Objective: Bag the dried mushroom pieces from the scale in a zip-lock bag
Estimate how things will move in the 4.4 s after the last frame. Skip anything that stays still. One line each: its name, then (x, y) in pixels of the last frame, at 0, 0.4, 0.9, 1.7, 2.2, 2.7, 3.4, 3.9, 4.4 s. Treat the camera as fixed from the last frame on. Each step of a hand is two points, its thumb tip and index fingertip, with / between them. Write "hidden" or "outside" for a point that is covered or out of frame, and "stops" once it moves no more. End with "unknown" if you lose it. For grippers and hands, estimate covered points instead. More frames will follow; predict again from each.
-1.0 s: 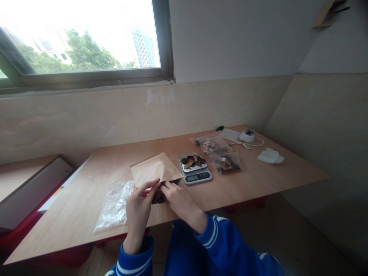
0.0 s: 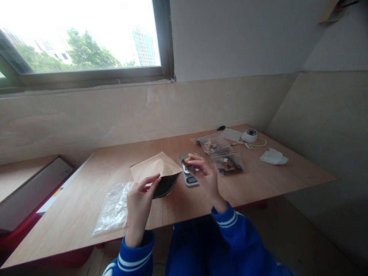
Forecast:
brown paper pouch: (156, 173) (156, 173) (156, 172) (156, 173) (156, 175) (155, 173) (159, 173) (164, 175) (164, 174)
small handful of dried mushroom pieces: (189, 162) (194, 149) (193, 153) hidden hidden hidden hidden hidden hidden
left hand: (159, 179)/(158, 177) (159, 182)/(158, 179) (159, 182)/(158, 179) (160, 183)/(159, 181) (161, 191)/(160, 188) (159, 191)/(158, 188) (161, 186)/(159, 183) (166, 191)/(166, 186) (164, 190)/(164, 187)
right hand: (190, 166)/(188, 163) (192, 151)/(193, 150) (190, 154)/(190, 153) (190, 160)/(188, 159) (186, 154)/(185, 156) (214, 176)/(209, 176) (209, 188)/(202, 190) unknown

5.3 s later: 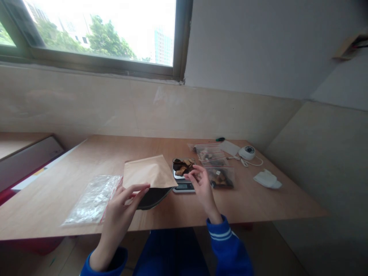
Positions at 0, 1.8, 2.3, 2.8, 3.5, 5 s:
brown paper pouch: (149, 177) (150, 176) (150, 177) (146, 171) (140, 166) (140, 166)
clear zip-lock bag: (94, 199) (94, 199) (94, 199) (94, 199) (95, 199) (169, 196)
left hand: (146, 191)/(147, 187) (148, 195)/(150, 191) (148, 197)/(149, 192) (138, 186)/(141, 183) (109, 196)/(109, 196) (150, 195)/(151, 186)
right hand: (189, 176)/(191, 168) (144, 204)/(141, 201) unknown

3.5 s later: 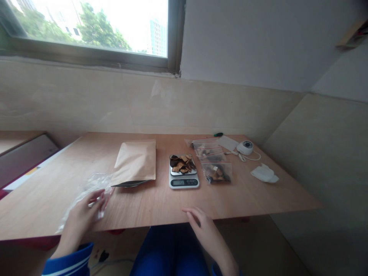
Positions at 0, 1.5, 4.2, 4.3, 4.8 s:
clear zip-lock bag: (89, 198) (163, 194) (155, 194) stops
left hand: (104, 195)/(104, 195) (144, 193)/(145, 184) (143, 192)/(144, 194) stops
right hand: (189, 212)/(181, 212) (182, 186)/(184, 190) (176, 170)/(174, 169) (178, 169)/(175, 168) (186, 162)/(184, 158)

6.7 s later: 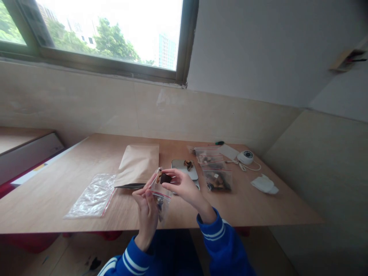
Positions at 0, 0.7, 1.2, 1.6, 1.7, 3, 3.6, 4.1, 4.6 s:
clear zip-lock bag: (160, 195) (153, 198) (154, 198) (154, 198) (155, 199) hidden (156, 223) (174, 220) (167, 218)
pile of dried mushroom pieces: (165, 178) (154, 197) (155, 198) (154, 199) (156, 199) hidden (159, 219) (173, 227) (163, 222)
left hand: (148, 189)/(148, 190) (140, 190)/(141, 194) stops
right hand: (161, 186)/(160, 172) (186, 167)/(185, 160) (190, 165)/(188, 163) (188, 164)/(186, 161) (179, 172)/(176, 167) (175, 174)/(171, 168) (178, 198)/(173, 196) (199, 200)/(193, 201) (196, 202)/(185, 200)

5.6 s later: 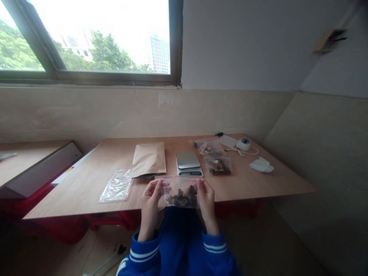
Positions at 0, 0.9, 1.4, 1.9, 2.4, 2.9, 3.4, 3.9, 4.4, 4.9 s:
left hand: (163, 182)/(164, 182) (161, 184)/(163, 184) (163, 188)/(163, 189) (154, 184)/(156, 185) (157, 184)/(156, 185) (156, 184)/(156, 183) (159, 187)/(159, 186) stops
right hand: (198, 179)/(194, 185) (204, 182)/(200, 183) (205, 182)/(202, 184) (201, 181)/(194, 180) (193, 185)/(191, 183) (193, 185)/(190, 186) (196, 185)/(195, 189) (196, 185)/(196, 189) (192, 185)/(190, 187) (190, 187)/(189, 189)

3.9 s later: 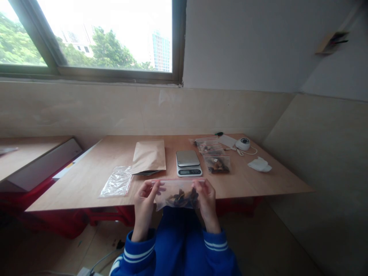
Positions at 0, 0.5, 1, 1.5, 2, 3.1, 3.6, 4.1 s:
left hand: (159, 182)/(159, 184) (161, 184)/(161, 184) (160, 184)/(160, 183) (162, 186)/(162, 186) (169, 189)/(168, 186) (175, 189)/(174, 191) stops
right hand: (195, 182)/(195, 186) (191, 182)/(189, 184) (189, 184)/(188, 186) (192, 184)/(191, 186) (189, 186)/(189, 186) (186, 187)/(186, 191) (185, 187)/(183, 190) (180, 188)/(181, 191)

